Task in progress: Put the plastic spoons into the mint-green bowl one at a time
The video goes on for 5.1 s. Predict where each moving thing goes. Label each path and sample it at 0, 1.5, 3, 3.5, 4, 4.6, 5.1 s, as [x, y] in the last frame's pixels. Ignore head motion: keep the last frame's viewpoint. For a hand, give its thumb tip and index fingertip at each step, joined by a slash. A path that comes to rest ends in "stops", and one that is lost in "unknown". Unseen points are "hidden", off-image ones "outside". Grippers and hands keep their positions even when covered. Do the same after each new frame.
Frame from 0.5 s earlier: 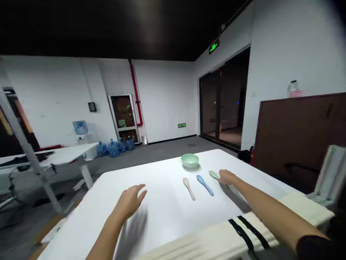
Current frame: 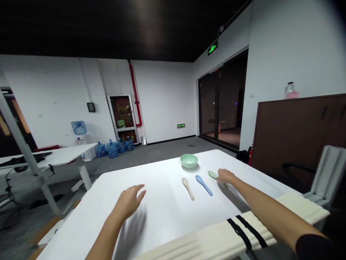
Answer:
beige plastic spoon: [188, 188] [188, 188] [187, 188] [190, 161] [192, 162] stops
right hand: [218, 180]/[220, 178] [199, 178]/[199, 169] [190, 194]/[193, 192] [190, 161]/[193, 161] [190, 162]/[194, 159] [192, 159]/[196, 159] [201, 176]/[202, 168]

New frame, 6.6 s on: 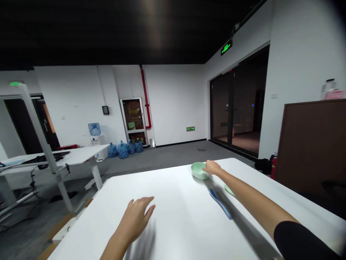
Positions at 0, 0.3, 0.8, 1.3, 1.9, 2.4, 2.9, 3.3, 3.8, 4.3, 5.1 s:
beige plastic spoon: [204, 173] [204, 172] [208, 171] [212, 197] [214, 203] [215, 206] stops
blue plastic spoon: [220, 202] [220, 202] [220, 202] [220, 202] [220, 202] [220, 202] [212, 197] [207, 192] [189, 208] stops
right hand: [205, 170]/[207, 170] [204, 174]/[205, 172] [208, 175]/[213, 180] [215, 205]/[219, 207] [217, 212]/[220, 211] [216, 208]/[220, 207] unknown

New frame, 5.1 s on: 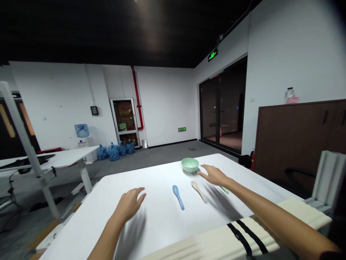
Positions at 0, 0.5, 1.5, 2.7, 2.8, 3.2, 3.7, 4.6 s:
beige plastic spoon: [199, 191] [199, 191] [199, 191] [192, 164] [192, 165] [192, 167] stops
right hand: [199, 173]/[200, 166] [203, 179]/[204, 170] [198, 180]/[202, 181] [191, 164]/[195, 163] [189, 164]/[194, 163] [191, 166]/[194, 164] [195, 166]/[198, 164] [201, 181]/[201, 174]

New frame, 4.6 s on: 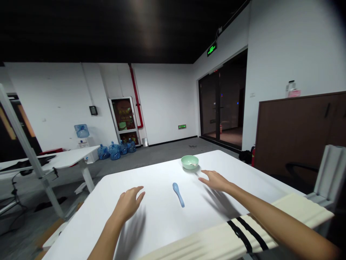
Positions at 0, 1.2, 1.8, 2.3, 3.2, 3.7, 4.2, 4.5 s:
beige plastic spoon: [194, 165] hidden [202, 160] [211, 174] [213, 182] stops

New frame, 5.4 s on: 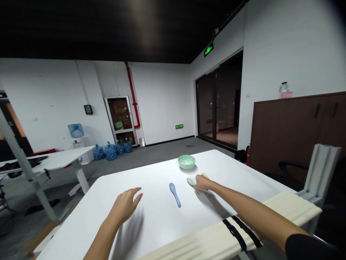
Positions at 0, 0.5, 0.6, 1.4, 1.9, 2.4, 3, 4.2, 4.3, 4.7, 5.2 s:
beige plastic spoon: [209, 181] [209, 181] [209, 181] [209, 181] [209, 181] [209, 181] [211, 181] [191, 163] stops
right hand: [196, 190]/[201, 191] [196, 192]/[200, 192] [196, 191]/[200, 192] [205, 170]/[207, 161] [207, 172]/[208, 164] [208, 172]/[210, 167] [214, 187]/[216, 184] [192, 163]/[193, 162] [191, 163]/[193, 162] [191, 159]/[194, 161] [202, 170]/[204, 162]

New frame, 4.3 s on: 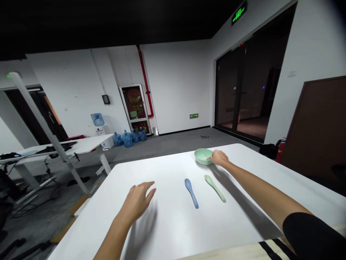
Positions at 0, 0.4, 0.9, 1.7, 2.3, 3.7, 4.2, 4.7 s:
left hand: [154, 189]/[155, 183] [154, 189]/[155, 184] [154, 193]/[154, 186] [154, 194]/[154, 187] [154, 194]/[154, 187] [154, 191]/[155, 185] [154, 194]/[155, 187] [153, 196]/[153, 188]
right hand: [211, 159]/[213, 157] [212, 155]/[214, 157] [227, 170]/[229, 160] [231, 178]/[231, 166] [231, 180]/[232, 168] [208, 158]/[210, 157] [202, 161]/[208, 162] unknown

